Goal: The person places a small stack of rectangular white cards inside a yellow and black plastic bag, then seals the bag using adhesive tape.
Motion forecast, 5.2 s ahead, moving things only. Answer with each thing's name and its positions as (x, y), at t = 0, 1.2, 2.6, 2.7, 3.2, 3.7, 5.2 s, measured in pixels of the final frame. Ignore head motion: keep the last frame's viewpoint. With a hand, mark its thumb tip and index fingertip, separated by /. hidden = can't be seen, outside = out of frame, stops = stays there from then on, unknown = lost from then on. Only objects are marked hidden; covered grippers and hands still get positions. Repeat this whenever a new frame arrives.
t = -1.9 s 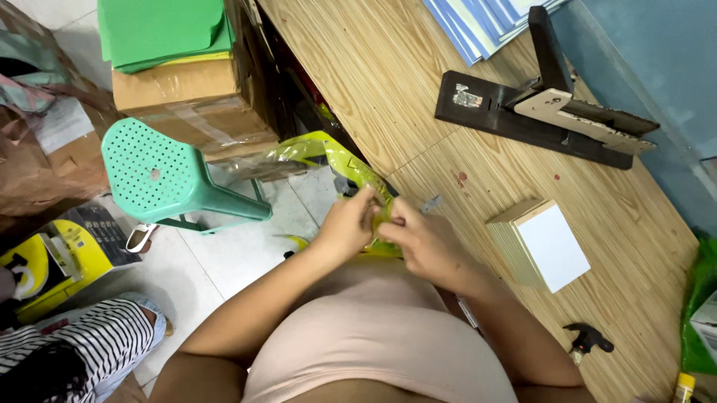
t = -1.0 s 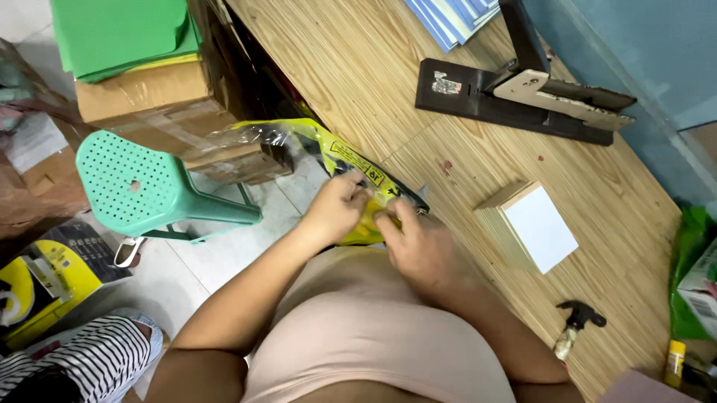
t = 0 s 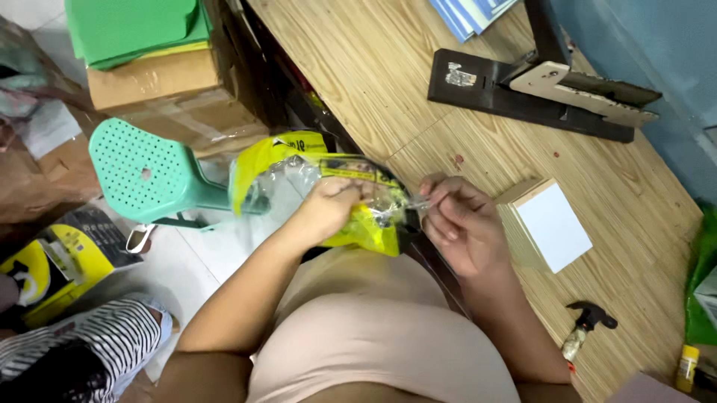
yellow and black plastic bag: (319, 179) (378, 158) (549, 312) (556, 335) outside (576, 358) (303, 82)
left hand: (373, 193)/(384, 199) (441, 197)/(430, 203) outside outside outside outside/(573, 396) (204, 101)/(202, 154)
right hand: (442, 201)/(434, 201) (425, 230)/(426, 222) outside outside outside outside (621, 295)/(650, 310)

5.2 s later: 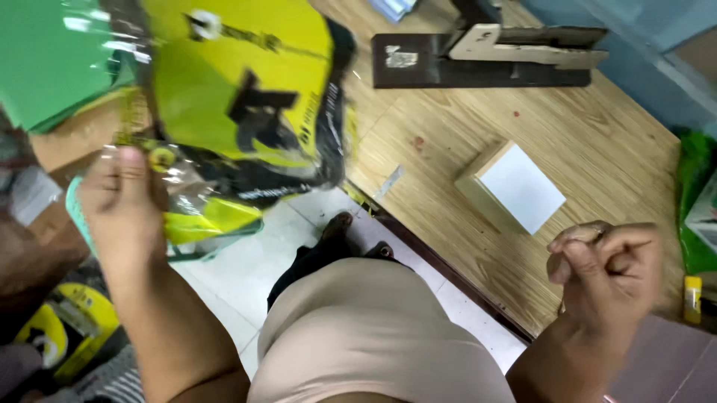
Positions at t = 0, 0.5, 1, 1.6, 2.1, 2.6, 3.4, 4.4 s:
yellow and black plastic bag: (241, 101) (227, 119) (290, 96) (436, 54) (438, 84) stops
left hand: (129, 146)/(141, 196) (155, 141)/(166, 179) (287, 90)/(294, 98) (508, 116)/(502, 103) (513, 274)/(526, 249) (477, 237)/(491, 227) (469, 224)/(475, 223) (443, 203)/(449, 214)
right hand: (573, 245)/(603, 253) (543, 224)/(542, 209) (586, 262)/(568, 275) (647, 333)/(590, 362) (532, 264)/(545, 236) (492, 239)/(484, 197) (475, 262)/(486, 193) (483, 246)/(484, 189)

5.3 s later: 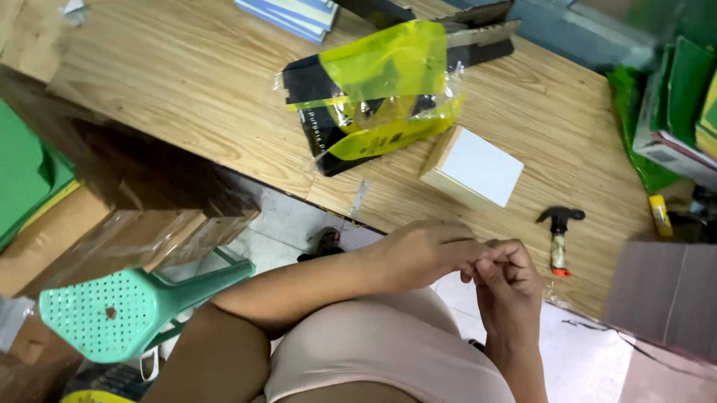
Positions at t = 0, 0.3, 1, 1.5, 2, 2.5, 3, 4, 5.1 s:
left hand: (464, 262)/(490, 259) (495, 257)/(478, 247) (471, 279)/(437, 273) (422, 245)/(429, 261) (468, 264)/(444, 290) (491, 283)/(472, 292) (446, 249)/(413, 270) (371, 166)/(351, 125) (467, 152)/(440, 154)
right hand: (481, 263)/(489, 260) (492, 278)/(497, 264) (463, 268)/(468, 259) (434, 262)/(436, 256) (457, 269)/(458, 269) (477, 273)/(485, 292) (495, 221)/(481, 214) (639, 275)/(651, 271) (554, 241)/(559, 242)

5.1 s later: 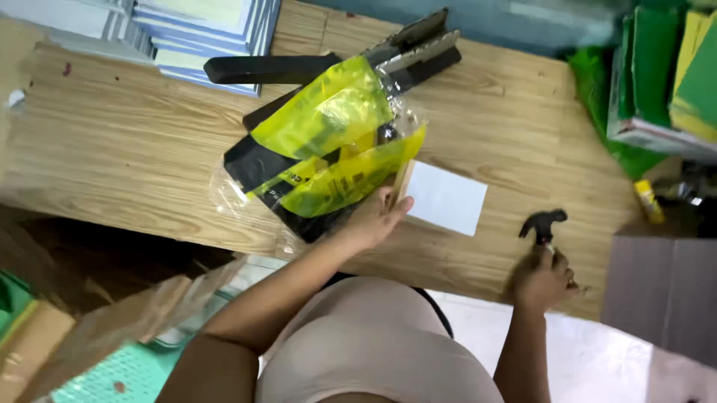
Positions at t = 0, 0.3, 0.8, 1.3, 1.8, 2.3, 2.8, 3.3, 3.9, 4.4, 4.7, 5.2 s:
stack of white cards: (441, 198) (441, 200) (501, 185) (542, 178) (528, 193) (508, 196) (510, 192) (510, 189) (512, 190) (519, 191) (535, 186) (512, 191)
small claw hammer: (543, 235) (577, 224) (588, 223) stops
left hand: (415, 200)/(395, 194) (417, 189)/(398, 180) (486, 188)/(459, 180) (531, 172)/(498, 165) (516, 181)/(500, 185) (462, 213)/(474, 160) (506, 176)/(476, 168) (506, 198)/(509, 196) (483, 179)/(477, 181) (489, 177)/(484, 181) (525, 216)/(508, 214) (330, 193)/(327, 176)
right hand: (536, 251)/(542, 250) (581, 234)/(599, 236) (523, 197)/(531, 192) (569, 180)/(565, 183) (557, 195)/(542, 197) (514, 229)/(553, 187) (536, 199)/(526, 193) (535, 203)/(533, 194) (577, 193)/(556, 186) (549, 193)/(553, 184) (592, 181)/(555, 170) (486, 202)/(502, 178)

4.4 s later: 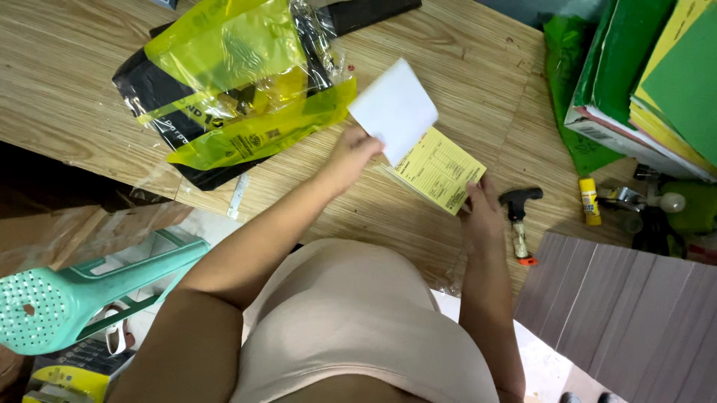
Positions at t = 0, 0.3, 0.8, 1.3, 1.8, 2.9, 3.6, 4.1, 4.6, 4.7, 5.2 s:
yellow and black plastic bag: (233, 87) (233, 87) (232, 75) (234, 95) (268, 110) (204, 136) stops
stack of white cards: (435, 168) (445, 164) (410, 165) (410, 165) (410, 165) (422, 166) (445, 178) (283, 112) (222, 130) (262, 135) (374, 147)
left hand: (390, 145)/(386, 149) (404, 193)/(400, 189) (218, 136)/(218, 116) (234, 136)/(224, 85) (148, 70)/(156, 91) (390, 121)/(393, 122) (426, 161)/(413, 152) (180, 109)/(187, 86) (162, 115)/(184, 119) (210, 121)/(223, 122) (336, 136)/(327, 140)
right hand: (466, 176)/(478, 167) (502, 167)/(478, 151) (375, 172)/(392, 147) (280, 196)/(286, 184) (368, 171)/(365, 166) (457, 169)/(458, 175) (459, 182)/(467, 191) (338, 131)/(356, 117) (253, 137)/(273, 132) (290, 141)/(307, 139) (401, 160)/(411, 162)

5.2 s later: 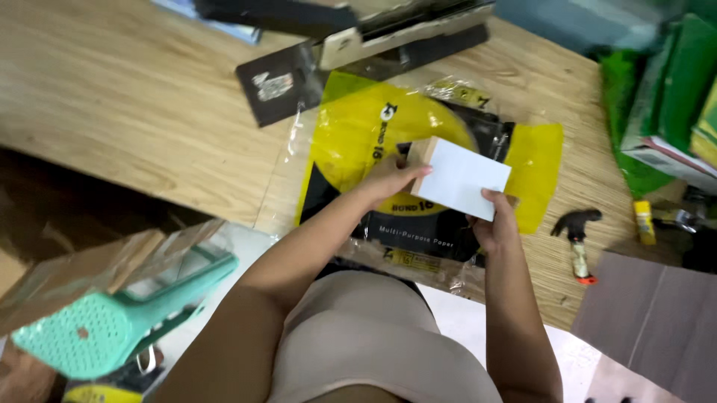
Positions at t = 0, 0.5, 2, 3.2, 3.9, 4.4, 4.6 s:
yellow and black plastic bag: (409, 179) (409, 179) (409, 179) (409, 179) (393, 159) (403, 165) (442, 163)
stack of white cards: (459, 178) (458, 176) (458, 182) (468, 182) (455, 168) (467, 169) (558, 177)
left hand: (437, 172)/(412, 171) (426, 173)/(412, 142) (429, 192)/(410, 158) (437, 169)/(410, 147) (462, 179)/(434, 168) (453, 182)/(436, 168) (522, 164)/(503, 144)
right hand: (484, 190)/(486, 189) (471, 178)/(486, 177) (454, 206)/(493, 171) (528, 231)/(567, 222) (425, 220)/(435, 203) (653, 199)/(674, 201) (666, 200)/(680, 197)

